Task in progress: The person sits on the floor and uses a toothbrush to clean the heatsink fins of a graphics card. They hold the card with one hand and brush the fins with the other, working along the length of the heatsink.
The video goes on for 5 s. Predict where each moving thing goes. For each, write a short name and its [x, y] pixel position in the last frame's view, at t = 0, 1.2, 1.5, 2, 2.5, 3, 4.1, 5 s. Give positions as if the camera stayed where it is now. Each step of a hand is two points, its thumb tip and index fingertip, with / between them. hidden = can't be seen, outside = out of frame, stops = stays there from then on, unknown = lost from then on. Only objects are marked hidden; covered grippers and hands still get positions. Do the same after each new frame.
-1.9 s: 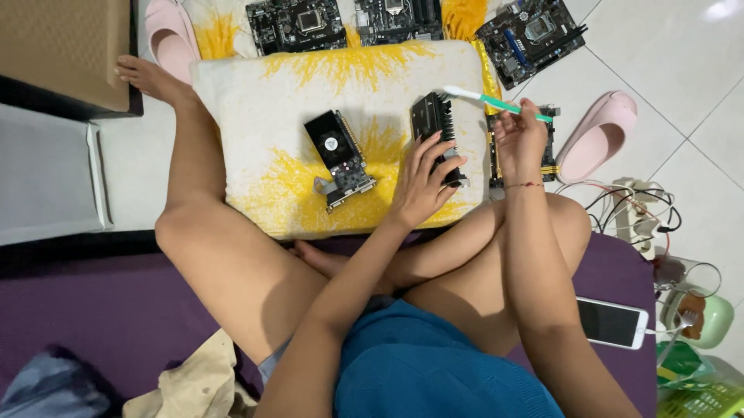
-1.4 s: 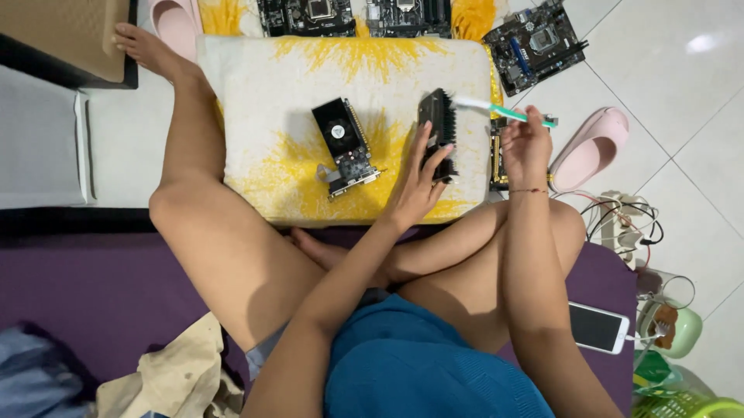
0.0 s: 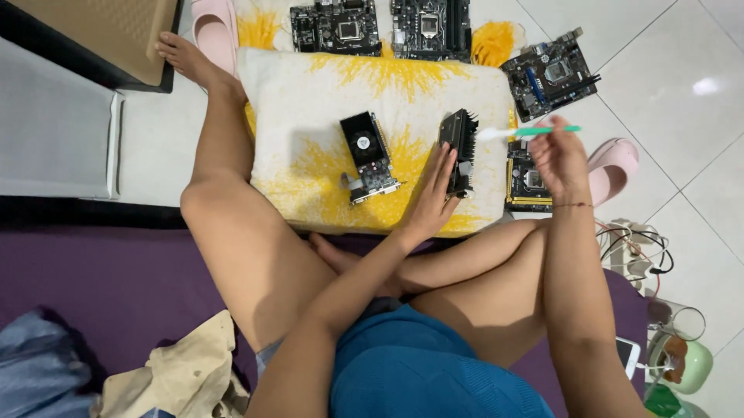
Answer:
green and white toothbrush: [529, 131] [524, 136] [523, 134] [521, 137] [530, 132] [529, 128] [509, 135] [474, 161]
graphics card with black finned heatsink: [458, 151] [461, 149] [461, 150] [460, 152] [462, 152] [460, 153] [452, 148] [443, 146]
left hand: [457, 192]/[457, 151] [458, 188]/[460, 148] [459, 191]/[459, 150] [458, 192]/[459, 151] [458, 194]/[460, 155] [457, 195]/[456, 154] [463, 188]/[458, 170] [444, 192]/[442, 167]
right hand: [557, 127]/[552, 118] [551, 124]/[546, 120] [552, 122]/[545, 119] [551, 127]/[545, 122] [558, 123]/[553, 121] [558, 117]/[548, 123] [535, 124]/[530, 125] [486, 177]/[481, 164]

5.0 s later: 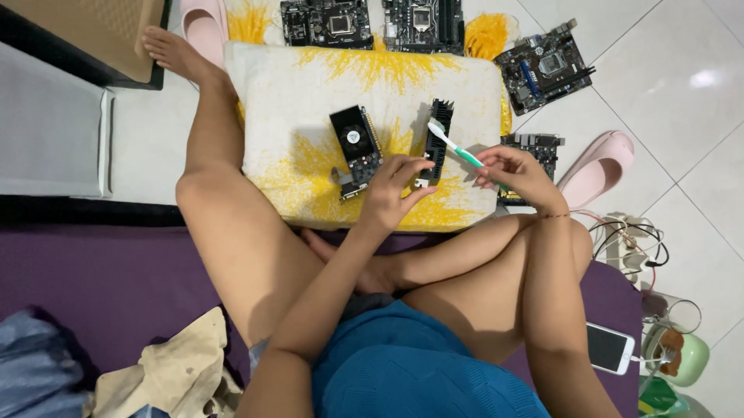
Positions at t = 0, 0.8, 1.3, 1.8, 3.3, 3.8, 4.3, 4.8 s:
green and white toothbrush: [467, 157] [467, 167] [482, 162] [493, 166] [481, 185] [488, 188] [493, 183] [482, 190]
graphics card with black finned heatsink: [435, 142] [440, 143] [437, 142] [441, 145] [441, 150] stops
left hand: [436, 188]/[433, 163] [449, 187]/[444, 160] [449, 187]/[443, 159] [456, 189]/[448, 162] [447, 195]/[437, 167] stops
right hand: [480, 173]/[474, 160] [472, 175]/[473, 180] [488, 169]/[487, 177] [497, 171]/[494, 177] [487, 191]/[485, 199] [496, 193]/[497, 207] [501, 187]/[499, 202] [491, 195]/[491, 209]

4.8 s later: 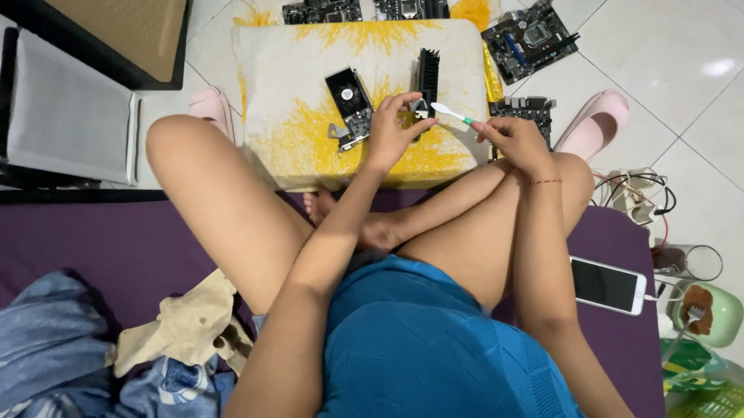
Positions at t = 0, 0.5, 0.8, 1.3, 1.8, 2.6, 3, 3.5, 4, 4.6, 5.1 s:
green and white toothbrush: [467, 121] [461, 121] [449, 124] [441, 126] [432, 125] [438, 133] [446, 121] [445, 120] [436, 112] [446, 112] [441, 104]
graphics card with black finned heatsink: [427, 84] [421, 80] [413, 85] [408, 78] [406, 72] [408, 73] [404, 72] [403, 70] [400, 67] stops
left hand: [436, 121]/[419, 95] [427, 119]/[412, 96] [414, 129]/[404, 100] [406, 113]/[393, 97] [398, 112]/[386, 93] [402, 108]/[389, 93] [398, 110]/[386, 94] [396, 106]/[384, 91] [393, 102]/[381, 88] stops
right hand: [476, 123]/[478, 140] [468, 121]/[471, 137] [455, 127]/[457, 138] [444, 131]/[446, 139] [434, 131]/[435, 138] [444, 141]/[442, 151] [451, 128]/[450, 140] [449, 126]/[447, 142] [439, 121]/[435, 137] [449, 118]/[445, 138] [443, 111]/[438, 129]

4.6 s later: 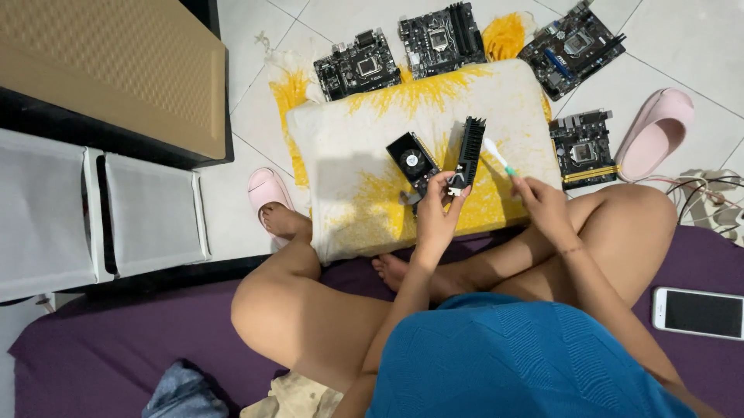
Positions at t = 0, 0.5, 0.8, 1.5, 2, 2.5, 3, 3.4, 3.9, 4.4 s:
green and white toothbrush: [509, 171] [502, 163] [504, 153] [497, 151] [519, 145] [495, 151] [495, 151] [501, 151] [499, 151] [484, 159]
left hand: [466, 191]/[452, 174] [462, 189]/[447, 173] [471, 191]/[454, 174] [469, 189]/[453, 172] [479, 195]/[464, 173] [478, 194]/[462, 176] [488, 199]/[470, 178] [489, 200]/[474, 179] stops
right hand: [514, 178]/[511, 194] [506, 172]/[501, 186] [508, 163]/[502, 177] [500, 158]/[495, 174] [522, 152]/[516, 170] [498, 159]/[492, 174] [498, 159]/[494, 172] [505, 160]/[500, 172] [500, 159]/[496, 172] [488, 169]/[487, 178]

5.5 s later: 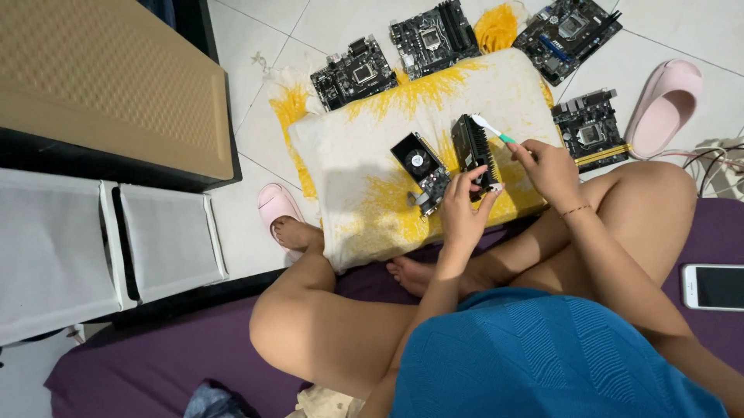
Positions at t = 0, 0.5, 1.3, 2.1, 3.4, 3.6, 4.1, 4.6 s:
green and white toothbrush: [506, 138] [504, 140] [521, 129] [505, 139] [501, 153] [503, 152] [517, 153] [513, 161]
right hand: [511, 146]/[513, 161] [507, 149]/[510, 159] [524, 136]/[523, 149] [512, 148]/[513, 157] [507, 163]/[507, 170] [509, 162]/[508, 171] [522, 162]/[521, 174] [518, 169]/[517, 180]

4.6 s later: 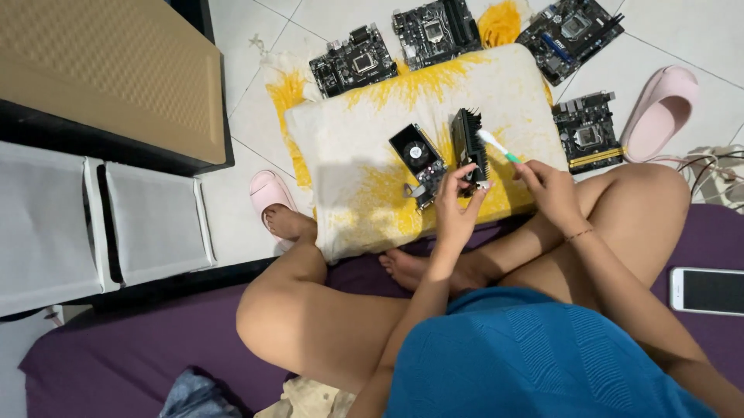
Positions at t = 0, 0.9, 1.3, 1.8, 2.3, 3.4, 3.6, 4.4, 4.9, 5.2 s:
green and white toothbrush: [511, 158] [514, 143] [498, 154] [502, 160] [509, 138] [498, 131] [524, 140] [523, 141] [509, 133] [510, 133]
right hand: [516, 167]/[514, 177] [524, 151]/[524, 156] [504, 155]/[519, 173] [506, 161]/[527, 189] [516, 142]/[537, 173] [506, 133]/[521, 157] [528, 144]/[541, 172] [531, 147]/[537, 171] [514, 141]/[519, 164] [515, 140]/[520, 164]

